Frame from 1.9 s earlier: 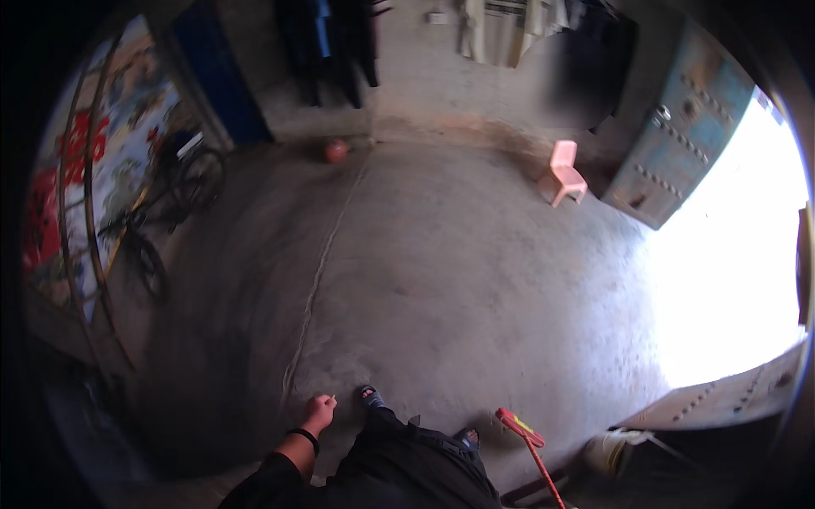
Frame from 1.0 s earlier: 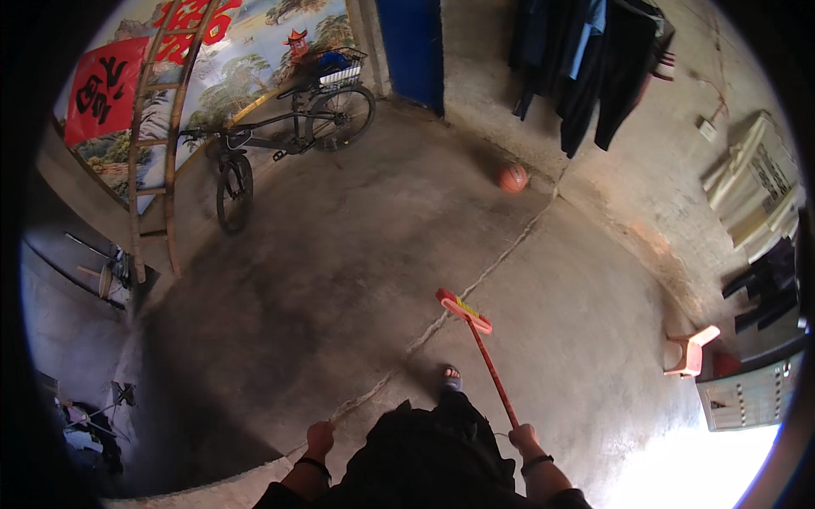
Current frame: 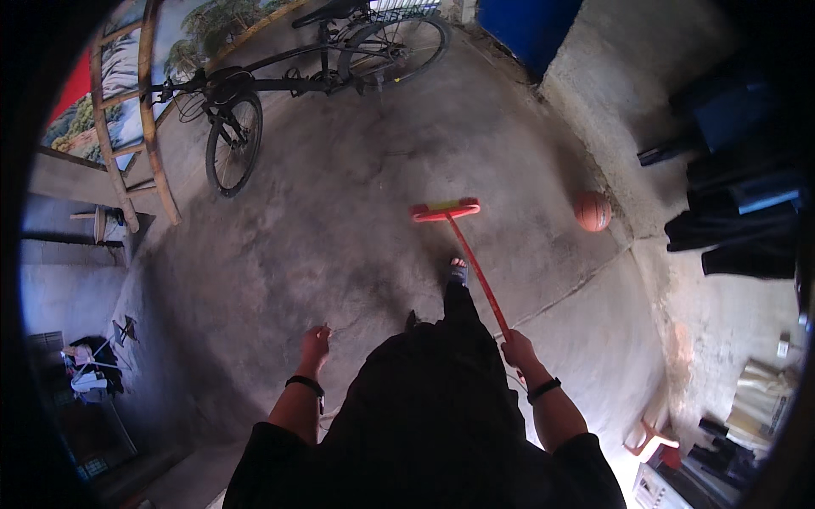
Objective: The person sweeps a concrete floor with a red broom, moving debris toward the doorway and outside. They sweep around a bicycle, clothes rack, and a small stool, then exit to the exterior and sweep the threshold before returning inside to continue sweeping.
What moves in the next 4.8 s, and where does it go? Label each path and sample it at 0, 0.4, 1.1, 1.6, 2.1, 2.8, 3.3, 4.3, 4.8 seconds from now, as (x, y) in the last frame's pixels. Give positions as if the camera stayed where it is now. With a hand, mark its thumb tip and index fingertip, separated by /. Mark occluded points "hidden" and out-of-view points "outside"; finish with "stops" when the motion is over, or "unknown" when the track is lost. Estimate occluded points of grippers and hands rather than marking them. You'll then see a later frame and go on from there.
red broom: (463, 243) (387, 162) (456, 135) (484, 50) (475, 8) (456, 4) outside outside outside
cigarette: (329, 331) (317, 304) (302, 210) (316, 144) (345, 83) (357, 70) (368, 66) stops
left hand: (328, 330)/(328, 332) (315, 298)/(316, 305) (301, 202)/(304, 212) (319, 137)/(318, 144) (349, 79)/(347, 87) (358, 66)/(356, 73) (368, 62)/(366, 69) stops
right hand: (506, 343)/(506, 337) (444, 223)/(439, 221) (498, 204)/(502, 196) (488, 88)/(490, 92) (486, 35)/(483, 38) (484, 26)/(482, 27) (494, 18)/(492, 19) (504, 2)/outside (500, 13)/(498, 14)

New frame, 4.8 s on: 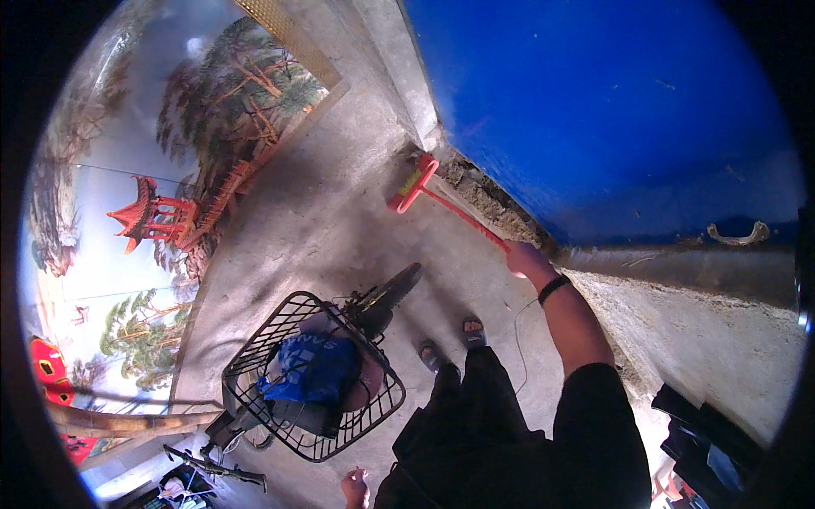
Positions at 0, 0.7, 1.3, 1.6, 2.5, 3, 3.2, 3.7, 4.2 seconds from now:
red broom: (443, 204) (433, 205) (439, 186) (455, 198) (458, 198) (444, 205) (459, 213) (431, 213) (444, 235)
cigarette: (364, 473) (361, 469) (362, 459) (362, 460) (365, 456) (363, 453) (355, 453) (360, 457) (365, 461)
left hand: (362, 469)/(366, 471) (357, 465)/(360, 468) (360, 456)/(360, 457) (358, 456)/(360, 459) (361, 452)/(365, 456) (356, 446)/(359, 451) (352, 449)/(354, 451) (362, 437)/(360, 437) (362, 457)/(364, 461)
right hand: (511, 255)/(505, 247) (496, 263)/(493, 261) (522, 295)/(524, 270) (537, 307)/(538, 282) (518, 303)/(520, 282) (497, 298)/(498, 278) (486, 290)/(490, 275) (484, 305)/(487, 286) (489, 308)/(489, 294)

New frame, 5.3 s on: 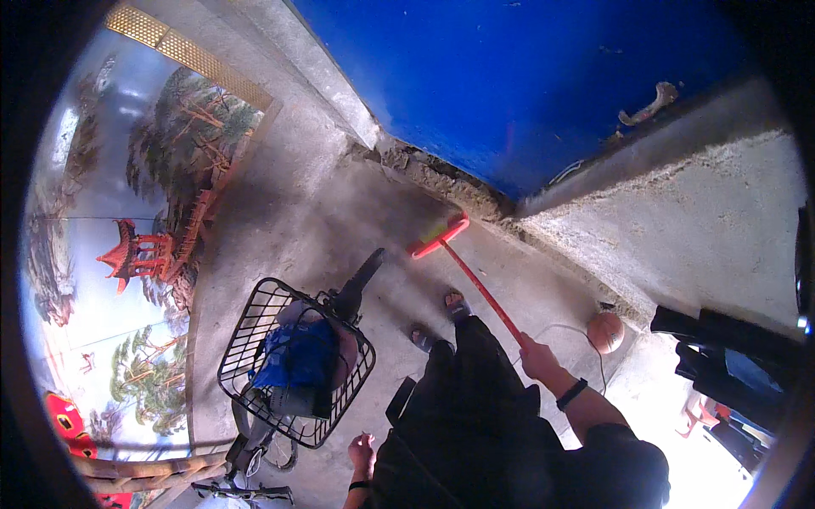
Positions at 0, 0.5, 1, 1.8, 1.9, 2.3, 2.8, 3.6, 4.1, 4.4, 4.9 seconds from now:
red broom: (463, 266) (397, 205) (436, 240) (473, 276) (489, 295) (473, 322) (518, 351) (540, 335) (567, 374) (589, 362) (579, 395)
cigarette: (371, 438) (362, 445) (367, 445) (355, 427) (353, 422) (360, 435) (367, 439) (363, 429) (373, 414) hidden hidden
left hand: (368, 435)/(370, 438) (359, 440)/(361, 443) (364, 442)/(366, 445) (358, 427)/(359, 429) (357, 425)/(359, 426) (364, 439)/(364, 438) (369, 442)/(369, 443) (367, 433)/(365, 433) (377, 422)/(373, 419) (368, 422)/(366, 416) (379, 427)/(374, 423)
right hand: (522, 351)/(523, 331) (452, 267)/(448, 250) (486, 325)/(486, 302) (509, 356)/(507, 341) (517, 373)/(517, 361) (505, 397)/(507, 380) (546, 420)/(547, 403) (544, 399)/(545, 389) (552, 443)/(555, 432) (570, 421)/(569, 415) (562, 460)/(564, 450)

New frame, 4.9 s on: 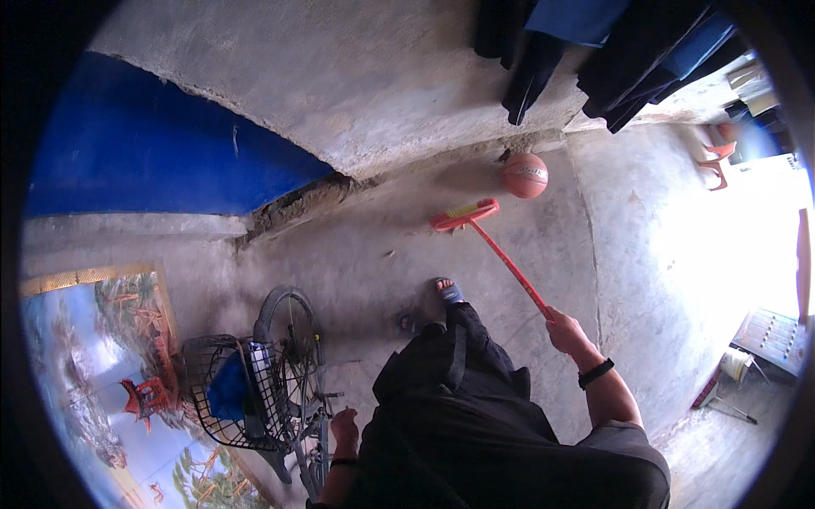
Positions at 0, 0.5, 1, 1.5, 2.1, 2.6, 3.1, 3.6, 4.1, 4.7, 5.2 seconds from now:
red broom: (492, 244) (394, 281) (482, 258) (594, 244) (604, 249) (631, 243) (703, 242) (688, 234) (716, 248) (714, 252) (744, 253)
cigarette: hidden hidden (374, 410) (416, 392) (433, 348) (469, 313) (543, 302) (570, 267) (607, 265) (655, 272) (672, 254)
small brown debris scrap: (456, 229) (456, 229) (465, 230) (529, 225) (589, 221) (589, 221) (659, 231) (629, 234) (629, 234) (629, 234) (758, 258)
left hand: (354, 412)/(355, 413) (357, 412)/(360, 412) (376, 414)/(380, 416) (423, 394)/(419, 396) (438, 349)/(433, 354) (476, 318)/(467, 321) (549, 305)/(539, 310) (574, 270)/(566, 274) (611, 267)/(604, 271) (659, 278)/(652, 279) (675, 258)/(668, 260)
right hand: (549, 319)/(544, 307) (458, 309)/(455, 299) (554, 290)/(548, 283) (650, 292)/(640, 282) (658, 312)/(650, 300) (668, 288)/(661, 283) (725, 293)/(721, 287) (705, 304)/(699, 304) (725, 293)/(719, 289) (721, 292)/(715, 288) (740, 291)/(737, 290)

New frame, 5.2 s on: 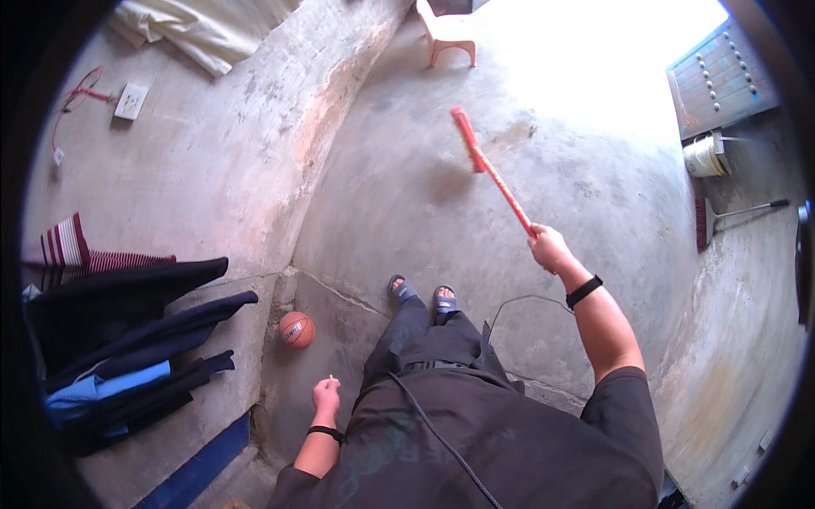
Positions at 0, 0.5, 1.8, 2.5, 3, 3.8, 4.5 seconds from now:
red broom: (490, 171) (478, 168) (590, 53) (580, 27) (559, 24) (567, 17) (618, 40)
cigarette: (331, 378) (342, 297) outside outside outside outside outside
small brown debris scrap: (531, 130) (569, 104) stops
left hand: (335, 379)/(336, 382) (346, 298)/(346, 303) (684, 1)/(682, 2) unknown
right hand: (530, 238)/(530, 234) (527, 218)/(522, 216) (640, 95)/(634, 95) (620, 57)/(617, 58) (606, 44)/(604, 48) (607, 38)/(605, 41) (623, 58)/(619, 63)

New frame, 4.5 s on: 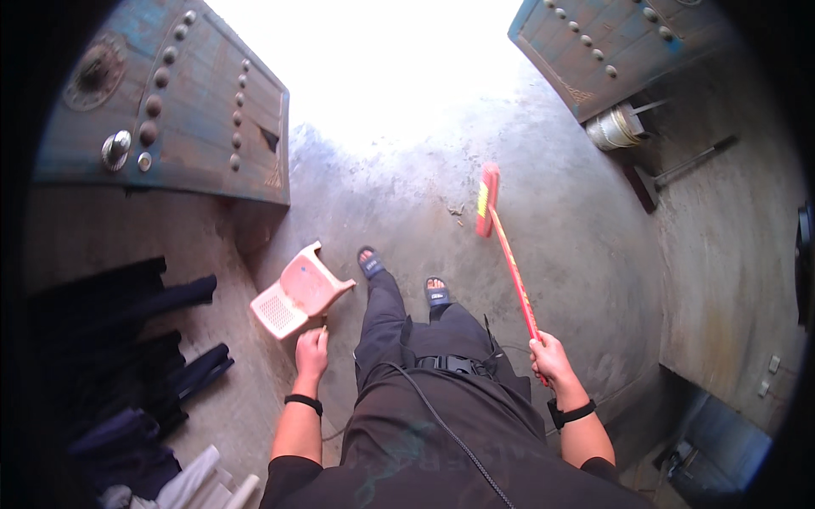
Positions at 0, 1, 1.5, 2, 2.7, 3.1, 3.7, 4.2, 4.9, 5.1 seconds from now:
red broom: (502, 239) (431, 129) (411, 151) (374, 70) outside outside outside outside outside outside
cigarette: (325, 328) (269, 239) (257, 233) (243, 203) (236, 142) (246, 99) (277, 57) (278, 35) (267, 6) (263, 11)
small brown debris scrap: (456, 211) (404, 125) (396, 115) (396, 115) hidden hidden hidden hidden hidden hidden
left hand: (326, 332)/(325, 333) (268, 244)/(271, 249) (257, 236)/(260, 241) (245, 204)/(248, 211) (237, 140)/(238, 148) (248, 95)/(249, 102) (278, 52)/(281, 59) (277, 32)/(282, 36) (267, 4)/(272, 5) (263, 8)/(266, 10)
right hand: (533, 340)/(528, 337) (430, 198)/(428, 202) (408, 178)/(406, 180) (360, 82)/(362, 80) (307, 1)/(308, 2) outside outside outside outside outside

